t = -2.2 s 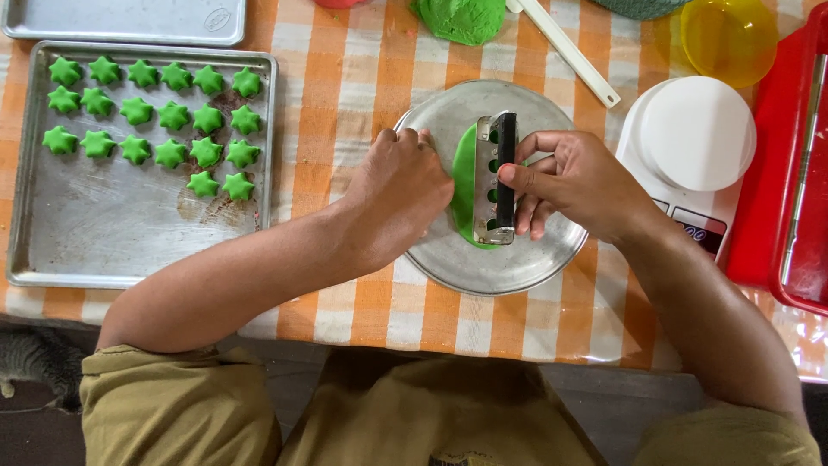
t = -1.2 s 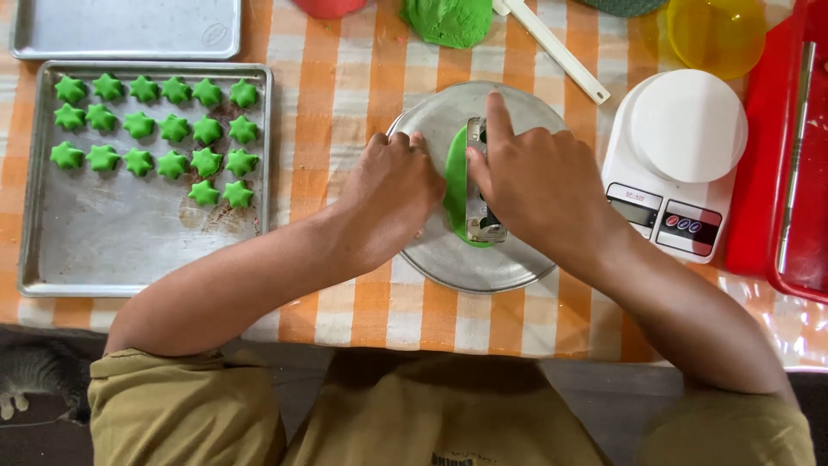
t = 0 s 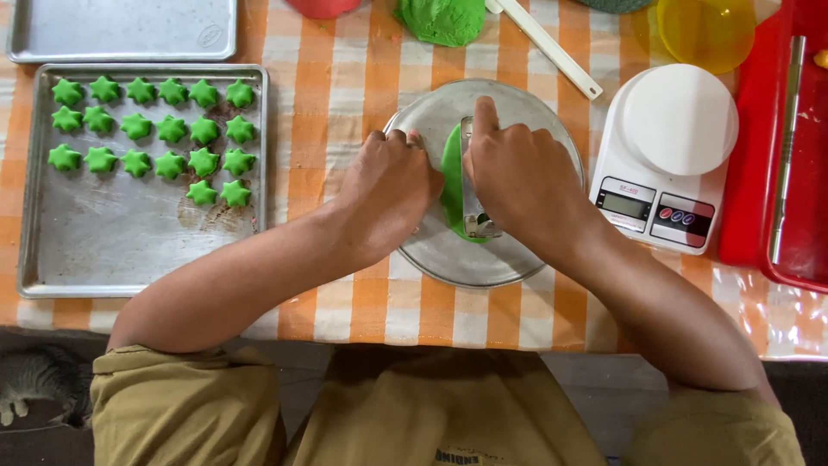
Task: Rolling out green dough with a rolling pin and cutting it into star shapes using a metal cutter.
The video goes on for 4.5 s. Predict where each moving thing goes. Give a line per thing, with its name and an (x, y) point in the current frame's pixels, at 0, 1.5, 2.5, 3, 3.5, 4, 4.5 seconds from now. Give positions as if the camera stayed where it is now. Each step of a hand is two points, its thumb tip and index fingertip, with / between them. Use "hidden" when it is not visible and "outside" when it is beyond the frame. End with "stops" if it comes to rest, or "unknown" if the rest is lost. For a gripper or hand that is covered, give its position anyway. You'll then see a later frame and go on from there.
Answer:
left hand: (426, 194)/(414, 194) (421, 185)/(412, 193) (391, 189)/(401, 202) (392, 190)/(402, 202) (392, 189)/(403, 205) (393, 185)/(402, 199) (421, 204)/(407, 191)
right hand: (482, 148)/(490, 108) (488, 161)/(493, 120) (487, 160)/(488, 118) (483, 161)/(486, 121) stops

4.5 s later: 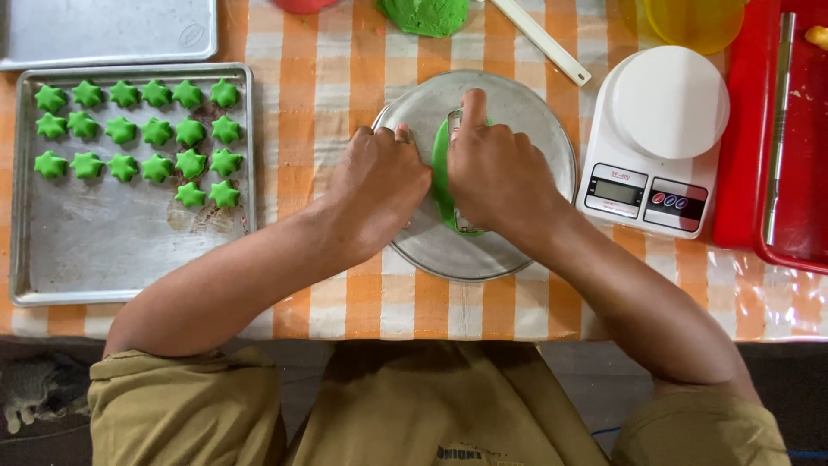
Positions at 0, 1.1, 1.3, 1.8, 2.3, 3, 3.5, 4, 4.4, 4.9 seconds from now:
rolled piece of green dough: (442, 175) (499, 173) (497, 170) (498, 167) (506, 155) (509, 150) (529, 135) (522, 131) (506, 170) (445, 178)
left hand: (413, 200)/(398, 187) (478, 231)/(478, 131) (478, 229)/(477, 134) (495, 227)/(481, 132) (493, 228)/(480, 134) (494, 228)/(481, 135) (493, 227)/(481, 133) (492, 228)/(482, 135) (469, 231)/(486, 117) (434, 245)/(425, 146)
right hand: (465, 143)/(469, 116) (494, 157)/(487, 122) (496, 160)/(497, 136) (504, 152)/(497, 133) (524, 141)/(519, 131) (524, 136)/(517, 128) (558, 117)/(549, 110) (550, 98)/(515, 104) (481, 116)/(489, 77) (464, 129)/(460, 109)

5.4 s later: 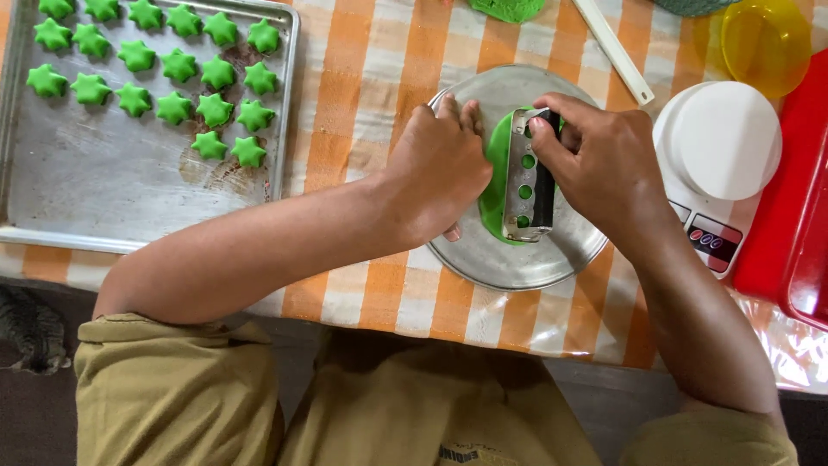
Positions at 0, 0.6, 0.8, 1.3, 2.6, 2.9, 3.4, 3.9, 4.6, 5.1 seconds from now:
metal cutter with black handle: (530, 175) (531, 177) (535, 186) (551, 177) (549, 177) (549, 176) (563, 161) (534, 177) stops
rolled piece of green dough: (497, 177) (497, 177) (497, 177) (570, 179) (515, 266) (513, 249) (512, 185) (490, 164) (506, 152) (506, 153)
left hand: (453, 237)/(463, 155) (455, 236)/(466, 158) (477, 159)/(537, 118) (513, 197)/(561, 174) (511, 200)/(559, 173) (505, 188)/(558, 177) (503, 200)/(495, 177) (454, 92)/(477, 115) (491, 205)/(501, 156) (476, 157)/(490, 146)
right hand: (535, 123)/(533, 103) (532, 123)/(524, 106) (588, 111)/(586, 82) (562, 216)/(565, 192) (539, 303)/(522, 288) (516, 280)/(510, 260) (524, 227)/(496, 166) (519, 184)/(553, 111) stops

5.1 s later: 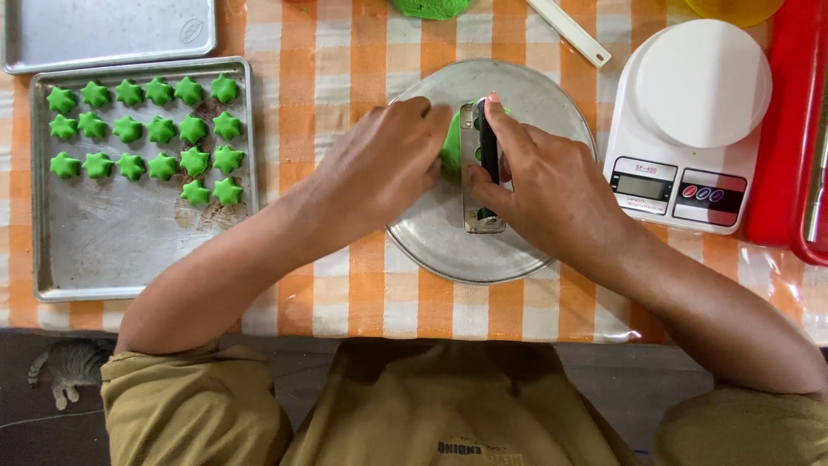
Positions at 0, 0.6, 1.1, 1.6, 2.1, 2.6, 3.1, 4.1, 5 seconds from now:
rolled piece of green dough: (450, 146) (452, 141) (426, 71) (500, 12) (596, 75) (607, 63) (605, 65) (604, 8) (579, 52)
left hand: (422, 156)/(432, 143) (425, 160)/(442, 130) (434, 59)/(420, 66) outside/(499, 8) (556, 87)/(634, 38) (489, 129)/(491, 87) (414, 241)/(432, 127) (416, 241)/(433, 131) (414, 238)/(431, 156)
right hand: (475, 171)/(487, 98) (473, 170)/(489, 97) (472, 170)/(485, 100) (474, 167)/(482, 103) (542, 88)/(556, 23) (627, 41)/(573, 39) (565, 63)/(609, 70) (563, 39)/outside (465, 146)/(477, 90)

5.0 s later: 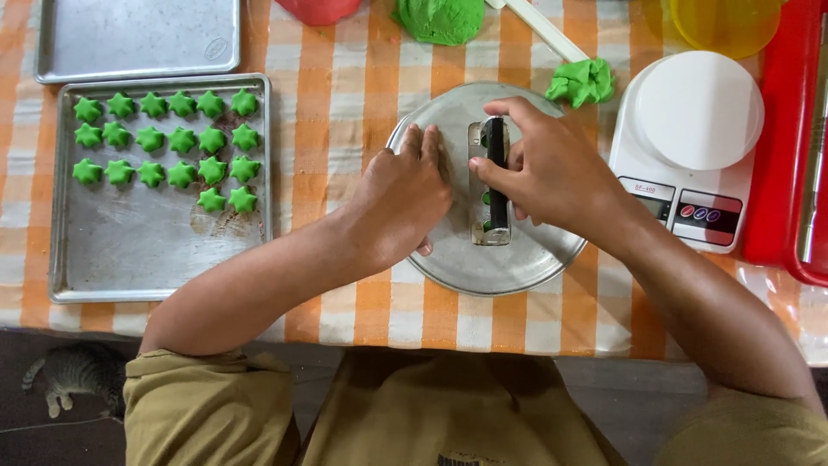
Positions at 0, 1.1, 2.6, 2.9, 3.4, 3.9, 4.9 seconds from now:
metal cutter with black handle: (490, 181) (490, 181) (500, 170) (502, 170) (504, 169) (506, 166) (510, 157)
left hand: (419, 251)/(438, 173) (420, 252)/(444, 161) (448, 173)/(476, 160) (457, 171)/(485, 150) (460, 172)/(486, 151) (462, 167)/(492, 143) (474, 159)/(487, 149)
right hand: (472, 164)/(483, 113) (474, 158)/(481, 121) (494, 128)/(490, 107) (492, 132)/(489, 107) (494, 130)/(489, 109) (498, 124)/(495, 103) (504, 112)/(498, 91)

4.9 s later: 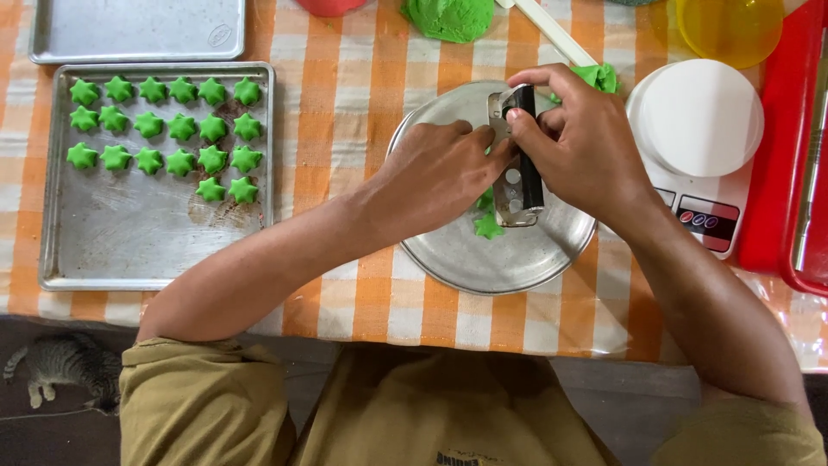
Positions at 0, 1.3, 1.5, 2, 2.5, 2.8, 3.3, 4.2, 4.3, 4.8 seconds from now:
metal cutter with black handle: (516, 157) (534, 133) (539, 127) (518, 136) (503, 143) (499, 148) (507, 135) (517, 146) (506, 153) (492, 137)
left hand: (481, 158)/(495, 148) (471, 168)/(480, 134) (479, 169)/(481, 133) (472, 125)/(510, 95) (458, 122)/(483, 88) (457, 132)/(475, 106) (457, 113)/(481, 86) (481, 106)/(489, 97) (492, 119)/(483, 104) (469, 116)/(481, 79)
right hand: (514, 112)/(509, 90) (546, 83)/(539, 67) (552, 77)/(546, 60) (524, 100)/(515, 67) (502, 104)/(494, 73) (492, 109)/(479, 83) (504, 100)/(494, 64) (528, 104)/(507, 64) (518, 128)/(499, 69) (499, 134)/(507, 41)

